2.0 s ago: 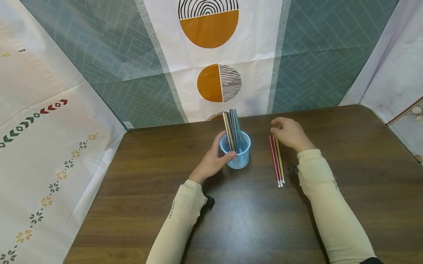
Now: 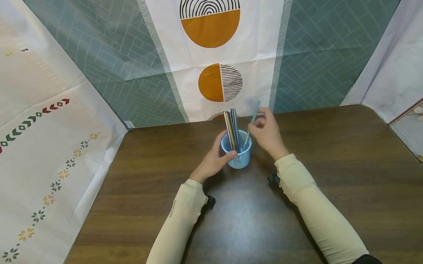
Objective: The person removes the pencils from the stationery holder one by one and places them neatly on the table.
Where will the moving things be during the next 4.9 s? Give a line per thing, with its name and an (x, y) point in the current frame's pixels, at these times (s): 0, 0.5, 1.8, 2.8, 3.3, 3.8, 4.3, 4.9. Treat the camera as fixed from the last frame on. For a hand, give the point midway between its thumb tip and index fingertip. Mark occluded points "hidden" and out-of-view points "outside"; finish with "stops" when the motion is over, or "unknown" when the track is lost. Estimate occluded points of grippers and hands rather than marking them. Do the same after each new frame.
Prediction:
teal pencil: (251, 127) (251, 128) (250, 131) (249, 130) (248, 132) (265, 121) (283, 127) (290, 143)
right hand: (251, 118) (254, 111) (258, 115) (260, 115) (260, 120) (276, 109) (291, 108) (290, 122)

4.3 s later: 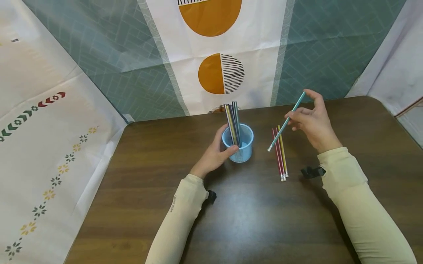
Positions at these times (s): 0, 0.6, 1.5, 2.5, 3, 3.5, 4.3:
teal pencil: (287, 121) (294, 136) (295, 147) (303, 147) stops
right hand: (295, 100) (294, 116) (283, 129) stops

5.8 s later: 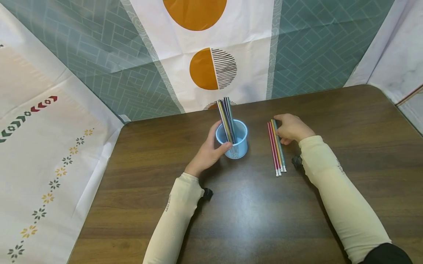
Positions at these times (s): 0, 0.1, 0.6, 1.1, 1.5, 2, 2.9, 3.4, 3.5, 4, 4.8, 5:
dark blue pencil: hidden hidden hidden hidden (230, 121) (231, 121) (235, 120) (250, 103) (259, 93) (276, 88) (269, 104) (268, 107)
right hand: (275, 124) (275, 124) (277, 116) (239, 109) (228, 117) (227, 121) (232, 115) (250, 97) (258, 92) (279, 84) (268, 95) (267, 98)

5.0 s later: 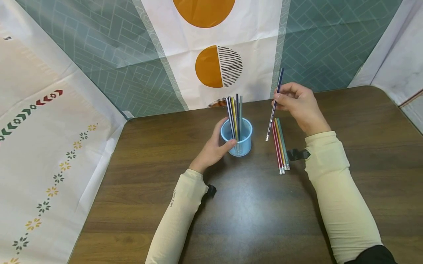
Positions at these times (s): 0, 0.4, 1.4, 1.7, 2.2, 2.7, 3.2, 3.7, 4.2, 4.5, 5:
dark blue pencil: (274, 106) (274, 111) (294, 132) (294, 138) (295, 140) (291, 142) (290, 143) (293, 143) (289, 143) (287, 142) (285, 142)
right hand: (274, 96) (276, 88) (290, 107) (289, 114) (292, 120) (286, 121) (284, 122) (288, 123) (285, 122) (283, 121) (281, 121)

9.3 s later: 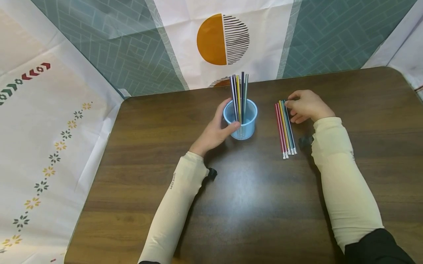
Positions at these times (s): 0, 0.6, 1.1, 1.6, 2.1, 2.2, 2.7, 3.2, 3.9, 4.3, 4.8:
teal pencil: (245, 100) (245, 100) (244, 100) (245, 101) (250, 102) (250, 102) (256, 98) stops
right hand: (286, 101) (263, 83) (242, 90) (243, 96) (247, 96) (248, 96) (253, 89) (256, 87) (262, 73) (264, 74) (265, 76)

